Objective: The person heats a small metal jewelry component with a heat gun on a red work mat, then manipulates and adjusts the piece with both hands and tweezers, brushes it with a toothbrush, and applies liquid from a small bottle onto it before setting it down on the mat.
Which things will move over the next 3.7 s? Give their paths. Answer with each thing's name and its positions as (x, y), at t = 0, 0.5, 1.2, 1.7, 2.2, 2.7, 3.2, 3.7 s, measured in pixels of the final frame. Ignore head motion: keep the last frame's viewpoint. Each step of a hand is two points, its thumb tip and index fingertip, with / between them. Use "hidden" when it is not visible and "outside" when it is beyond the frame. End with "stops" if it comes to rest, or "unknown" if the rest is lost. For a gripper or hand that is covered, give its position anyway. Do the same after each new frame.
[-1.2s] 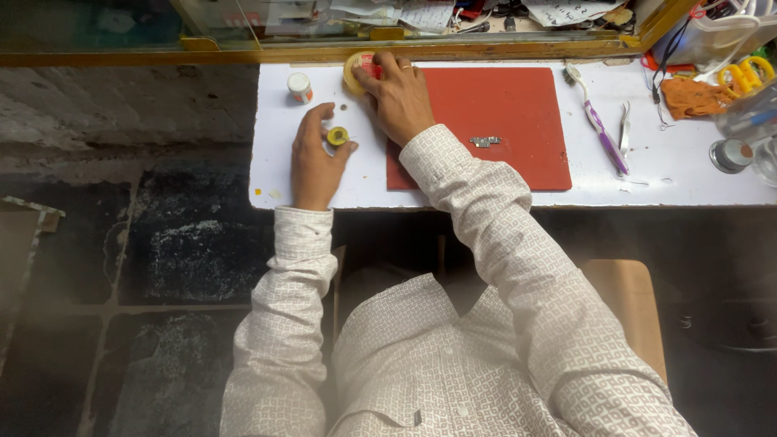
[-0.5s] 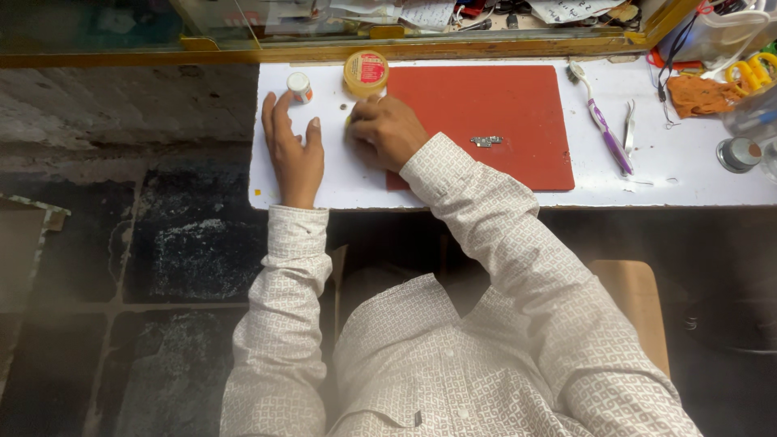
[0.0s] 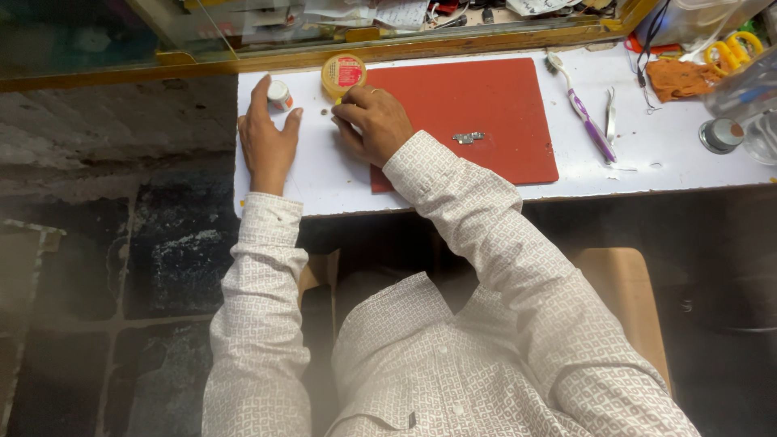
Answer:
small white-capped bottle: (279, 96) (328, 135) (337, 135) stops
metal tweezers: (609, 115) (609, 115) (607, 69) (623, 80) (637, 85) stops
small metal circuit-like component: (469, 137) (469, 137) (469, 137) (469, 137) (469, 137) (471, 140) (484, 131) (488, 129)
left hand: (304, 102)/(265, 63) (337, 148)/(319, 116) (349, 150)/(330, 121) (352, 151)/(334, 127) (351, 149)/(329, 123) stops
right hand: (340, 121)/(338, 113) (484, 98)/(487, 95) (609, 74)/(620, 59) (606, 103)/(614, 92) (569, 113)/(580, 97) (489, 138)/(492, 129) (502, 126)/(504, 116) unknown

